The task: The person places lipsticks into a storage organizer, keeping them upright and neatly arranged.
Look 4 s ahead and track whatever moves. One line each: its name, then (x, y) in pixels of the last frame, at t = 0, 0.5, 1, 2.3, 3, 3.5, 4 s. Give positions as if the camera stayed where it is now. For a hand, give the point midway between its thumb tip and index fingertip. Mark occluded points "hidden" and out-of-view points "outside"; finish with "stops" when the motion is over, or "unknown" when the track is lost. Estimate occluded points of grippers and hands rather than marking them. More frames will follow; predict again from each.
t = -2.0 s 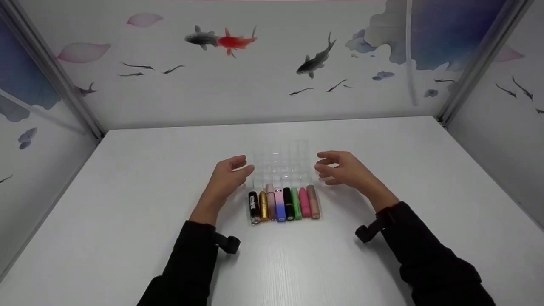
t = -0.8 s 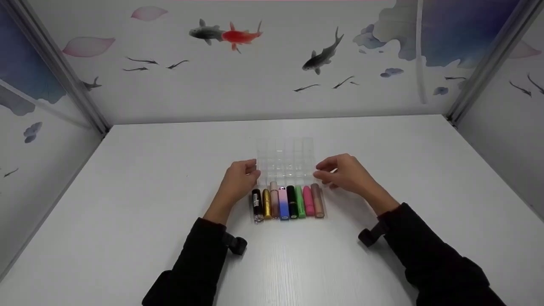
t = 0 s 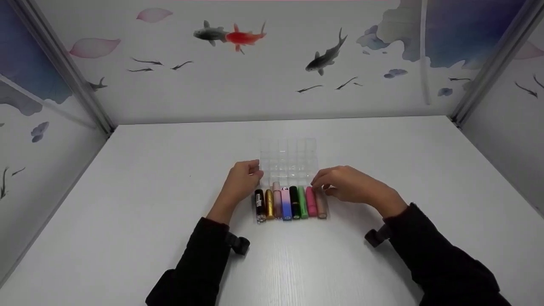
beige lipstick tube: (321, 201) (322, 203) (324, 204) (309, 173) (305, 165) stops
left hand: (266, 168) (266, 168) (266, 168) (270, 161) (299, 166) (296, 172) (295, 169)
right hand: (323, 193) (323, 194) (327, 196) (325, 172) (321, 168) stops

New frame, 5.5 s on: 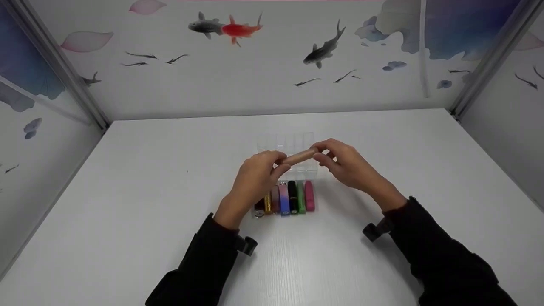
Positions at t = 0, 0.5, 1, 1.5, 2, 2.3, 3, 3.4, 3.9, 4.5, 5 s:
beige lipstick tube: (300, 157) (304, 157) (311, 157) (313, 163) (313, 165) (313, 167) (318, 152) (318, 126) (314, 133) (310, 140) (311, 144)
left hand: (293, 165) (300, 169) (310, 174) (317, 187) (317, 188) (316, 188) (303, 168) (280, 151) (263, 152) (263, 156) (263, 157)
right hand: (316, 155) (317, 151) (318, 147) (314, 150) (314, 152) (314, 152) (322, 137) (325, 115) (318, 125) (315, 131) (314, 135)

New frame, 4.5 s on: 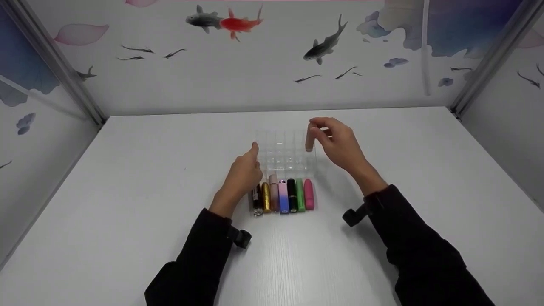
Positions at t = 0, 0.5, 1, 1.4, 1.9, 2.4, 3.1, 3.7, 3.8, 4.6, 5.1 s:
left hand: (262, 154) (262, 154) (262, 155) (261, 158) (261, 159) (263, 161) (264, 169) stops
right hand: (315, 129) (314, 132) (315, 134) (314, 136) (316, 130) (323, 127) (323, 164) (321, 174) stops

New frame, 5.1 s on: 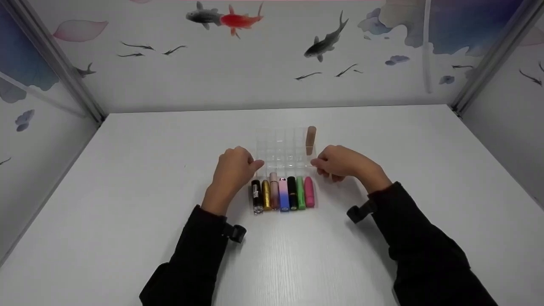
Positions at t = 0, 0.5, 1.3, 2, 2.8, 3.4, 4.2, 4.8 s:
black lipstick with white label and silver end: (257, 196) (257, 196) (256, 194) (255, 194) (265, 168) (272, 143) (275, 146) (275, 146)
left hand: (264, 168) (261, 185) (260, 211) (255, 210) (263, 190) (272, 160) stops
right hand: (320, 172) (320, 172) (321, 172) (320, 172) (320, 172) (321, 172) (320, 172) (308, 137)

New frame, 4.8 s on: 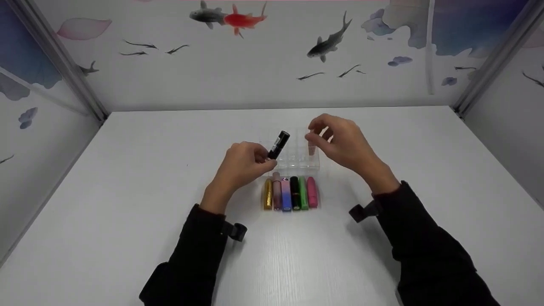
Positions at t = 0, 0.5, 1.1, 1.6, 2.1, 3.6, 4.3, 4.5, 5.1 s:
black lipstick with white label and silver end: (278, 146) (283, 152) (287, 156) (289, 153) (288, 149) (285, 154) (285, 154) (285, 153) (273, 139)
left hand: (277, 163) (280, 168) (281, 170) (282, 166) (282, 151) (290, 140) (290, 139) (289, 138) (278, 129)
right hand: (311, 137) (295, 151) (298, 151) (301, 152) (300, 156) (295, 178) (295, 181) (294, 180) (316, 167)

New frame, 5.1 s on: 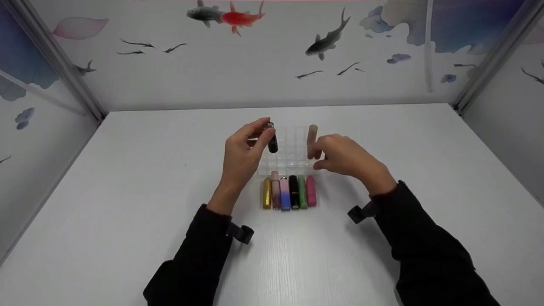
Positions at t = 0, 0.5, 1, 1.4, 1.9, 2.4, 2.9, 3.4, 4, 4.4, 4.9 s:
black lipstick with white label and silver end: (271, 138) (264, 132) (259, 134) (259, 134) (263, 136) (262, 136) (262, 139) stops
left hand: (277, 128) (268, 126) (265, 128) (265, 127) (268, 129) (268, 128) (267, 130) (267, 132) (267, 132) (263, 133) (264, 146)

